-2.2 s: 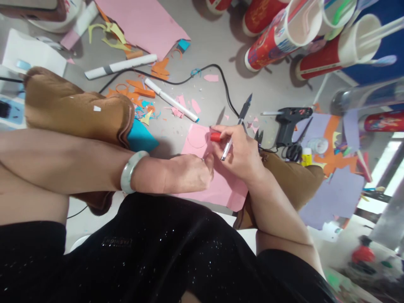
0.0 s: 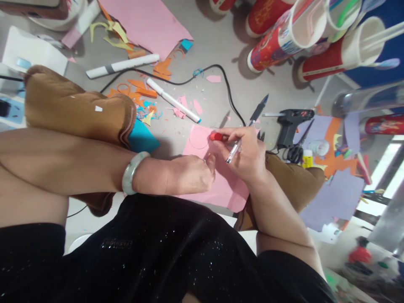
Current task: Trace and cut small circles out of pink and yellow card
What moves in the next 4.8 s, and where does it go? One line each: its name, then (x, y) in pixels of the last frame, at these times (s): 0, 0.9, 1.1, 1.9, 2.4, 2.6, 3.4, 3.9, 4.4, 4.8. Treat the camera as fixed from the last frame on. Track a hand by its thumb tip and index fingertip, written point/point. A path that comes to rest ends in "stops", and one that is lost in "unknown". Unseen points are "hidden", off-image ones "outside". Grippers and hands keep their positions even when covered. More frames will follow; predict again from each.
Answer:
left hand: (199, 167)/(213, 164) (201, 167)/(211, 162) (209, 164)/(207, 164) (201, 162)/(214, 156) (199, 164)/(208, 160) (201, 163)/(209, 159) (202, 161)/(213, 155) (199, 165)/(202, 161) unknown

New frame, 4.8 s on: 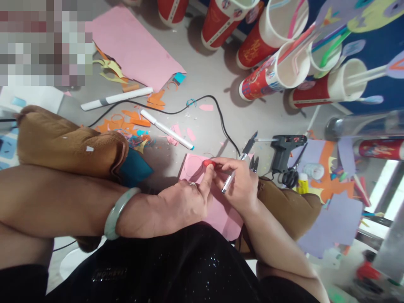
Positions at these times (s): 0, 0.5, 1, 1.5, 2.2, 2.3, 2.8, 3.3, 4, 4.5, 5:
clear pen with black grip: (239, 162) (248, 164) (240, 164) (239, 163) (238, 162) (239, 163) (275, 189) (238, 138) (214, 137) (225, 132) (241, 142)
left hand: (193, 191)/(199, 184) (195, 191)/(197, 186) (193, 189)/(191, 187) (194, 191)/(199, 184) (191, 190)/(193, 188) (191, 190)/(194, 187) (193, 186)/(204, 178) (195, 188)/(200, 182) (198, 189)/(197, 187) stops
right hand: (210, 170)/(219, 169) (223, 169)/(226, 168) (212, 170)/(220, 170) (210, 168)/(217, 165) (212, 169)/(216, 166) (215, 170)/(218, 167) (261, 183)/(250, 152) (212, 150)/(213, 152) (202, 150)/(205, 155) (212, 147)/(212, 147) (215, 149)/(222, 149)

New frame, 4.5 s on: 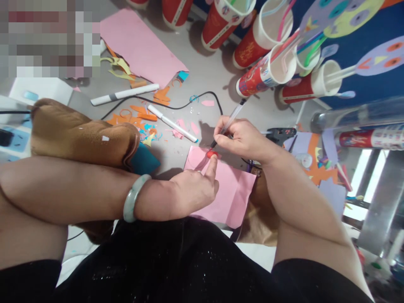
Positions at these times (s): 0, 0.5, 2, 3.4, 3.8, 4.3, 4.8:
clear pen with black grip: (227, 125) (242, 133) (237, 185) (221, 197) (239, 185) (250, 171) (250, 148)
left hand: (201, 181)/(202, 179) (201, 179)/(202, 179) (205, 178)/(209, 171) (198, 184)/(208, 182) (202, 180)/(202, 175) (203, 180)/(198, 180) (198, 183)/(197, 183)
right hand: (215, 140)/(215, 139) (218, 141)/(224, 141) (219, 171)/(220, 172) (216, 180)/(204, 176) (218, 172)/(219, 171) (228, 161)/(231, 165) (224, 142)/(235, 150)

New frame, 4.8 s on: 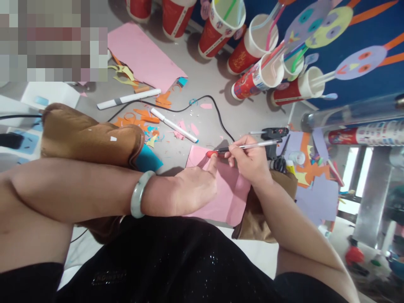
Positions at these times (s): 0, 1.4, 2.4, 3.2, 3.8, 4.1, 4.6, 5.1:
small red cap: (211, 154) (212, 154) (218, 152) (220, 158) stops
clear pen with black grip: (247, 146) (262, 131) (232, 155) (235, 164) (232, 163) (232, 164) (231, 163) (237, 163)
left hand: (200, 181)/(199, 183) (196, 180)/(202, 178) (218, 184)/(217, 185) (202, 177)/(212, 173) (200, 178)/(212, 174) (204, 177)/(206, 176) (202, 176)/(206, 172) (207, 176)/(202, 175)
right hand: (224, 142)/(233, 149) (225, 137)/(232, 140) (217, 157)/(215, 151) (218, 161)/(218, 157) (217, 161)/(216, 158) (216, 161)/(215, 158) (217, 162)/(214, 158) (222, 163)/(225, 160)

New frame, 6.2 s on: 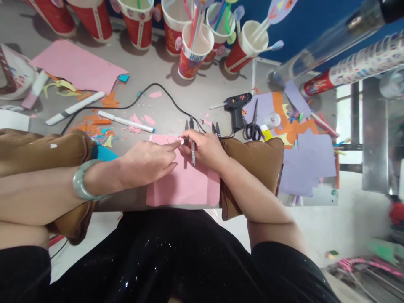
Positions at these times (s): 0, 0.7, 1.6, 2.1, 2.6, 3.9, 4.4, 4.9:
clear pen with black grip: (193, 142) (193, 142) (199, 140) (199, 140) (194, 141) (195, 140) (209, 109) (218, 101)
left hand: (171, 158)/(164, 162) (169, 159)/(165, 161) (160, 163)/(161, 168) (169, 172)/(172, 167) (166, 166)/(171, 167) (162, 162)/(176, 157) (160, 164)/(171, 165) (162, 165)/(174, 163)
right hand: (180, 145)/(180, 142) (181, 144)/(181, 142) (190, 146)/(188, 141) (191, 139)/(186, 136) (181, 144)/(180, 141) (185, 142)/(180, 137) (181, 116)/(185, 116) (187, 114)/(191, 116)

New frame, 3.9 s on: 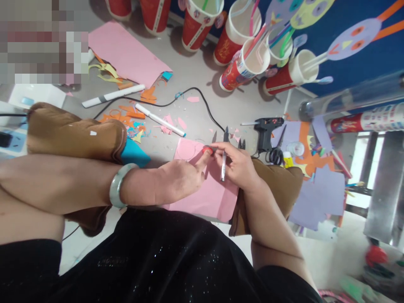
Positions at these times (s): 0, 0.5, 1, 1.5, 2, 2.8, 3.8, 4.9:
clear pen with black grip: (225, 154) (260, 131) (270, 125) (266, 128) (239, 131) (226, 127) (235, 133) (231, 172)
left hand: (188, 169)/(198, 166) (184, 170)/(191, 172) (185, 171)/(194, 171) (186, 172)/(194, 168) (186, 171)/(194, 169) (186, 172)/(189, 173) (185, 169)/(187, 169) (188, 169)/(188, 169)
right hand: (213, 154)/(208, 147) (227, 131)/(224, 130) (231, 130)/(231, 132) (236, 128)/(230, 132) (220, 134)/(218, 141) (209, 133)/(212, 140) (215, 136)/(219, 140) (214, 162)/(215, 165)

